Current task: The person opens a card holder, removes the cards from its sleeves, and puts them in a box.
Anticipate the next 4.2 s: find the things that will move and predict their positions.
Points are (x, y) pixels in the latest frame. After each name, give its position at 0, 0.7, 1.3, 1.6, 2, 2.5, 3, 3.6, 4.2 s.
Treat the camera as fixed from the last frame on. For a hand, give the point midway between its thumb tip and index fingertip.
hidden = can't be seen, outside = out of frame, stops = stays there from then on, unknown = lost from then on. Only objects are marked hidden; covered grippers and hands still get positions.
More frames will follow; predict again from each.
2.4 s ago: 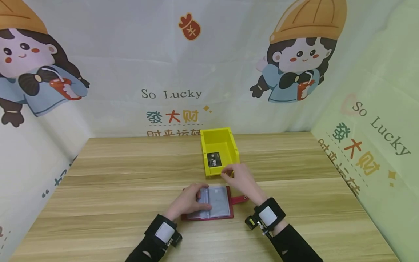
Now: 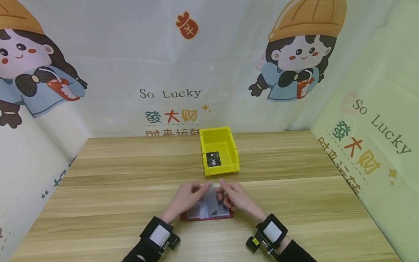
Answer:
plain black chip card: (221, 202) (221, 202) (221, 202) (221, 202) (221, 202) (221, 202) (217, 201) (217, 201) (212, 202)
left hand: (205, 185) (192, 189) (188, 187) (191, 190) (200, 190) (204, 192) (204, 193) (204, 195) (199, 194)
right hand: (212, 184) (204, 193) (201, 193) (213, 194) (217, 196) stops

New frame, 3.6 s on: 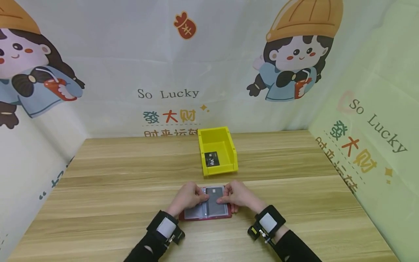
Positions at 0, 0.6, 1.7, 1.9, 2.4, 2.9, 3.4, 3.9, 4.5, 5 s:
plain black chip card: (215, 201) (211, 201) (198, 200) (198, 199) (206, 195) (214, 192) (219, 188) (220, 176) (220, 161) (216, 153)
left hand: (202, 195) (198, 194) (187, 193) (188, 192) (195, 190) (201, 187) (202, 194) stops
right hand: (216, 196) (217, 196) (217, 196) (216, 197) (212, 189) (213, 189) (218, 185) (219, 175) (218, 160) (215, 153)

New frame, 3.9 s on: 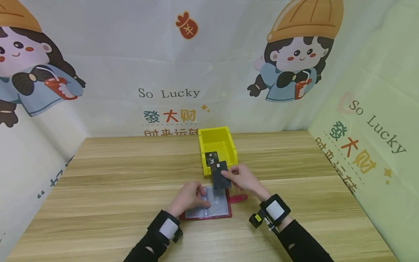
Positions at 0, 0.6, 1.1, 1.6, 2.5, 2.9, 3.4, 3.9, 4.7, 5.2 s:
plain black chip card: (221, 175) (220, 160) (216, 153) (215, 152) (212, 157) stops
right hand: (220, 174) (218, 160) (215, 153) (212, 152) (208, 155) (208, 154) (209, 154) (209, 157) (214, 178) (212, 183)

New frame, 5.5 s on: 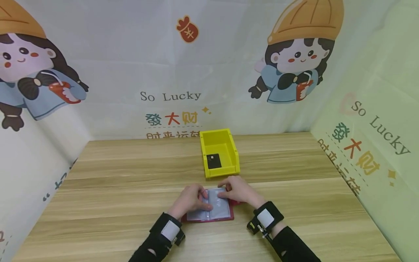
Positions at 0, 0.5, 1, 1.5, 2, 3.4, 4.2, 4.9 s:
left hand: (204, 199) (204, 199) (204, 197) (201, 189) (204, 184) (190, 192) (205, 193) (204, 195)
right hand: (212, 187) (211, 186) (215, 188) (217, 188) (207, 190) (211, 197) (220, 198) (220, 198)

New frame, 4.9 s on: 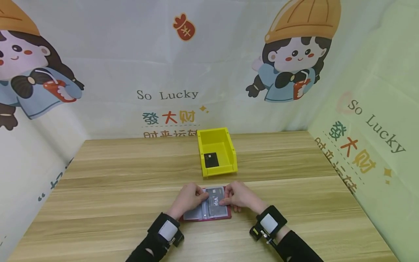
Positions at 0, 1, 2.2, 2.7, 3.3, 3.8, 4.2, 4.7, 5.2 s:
black VIP card: (217, 202) (216, 201) (207, 202) (200, 203) (201, 198) (208, 196) (217, 192) (220, 178) (220, 163)
left hand: (202, 194) (203, 195) (197, 195) (190, 196) (190, 193) (196, 191) (198, 190) (204, 191) (205, 192)
right hand: (218, 197) (218, 198) (218, 198) (218, 198) (208, 194) (209, 191) (216, 188) (220, 176) (218, 162)

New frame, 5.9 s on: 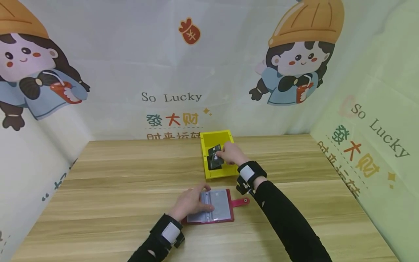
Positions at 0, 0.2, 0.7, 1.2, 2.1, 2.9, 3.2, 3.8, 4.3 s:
right hand: (214, 155) (214, 156) (211, 158) (211, 157) (212, 156) (211, 169) (212, 182) (212, 188) (214, 187)

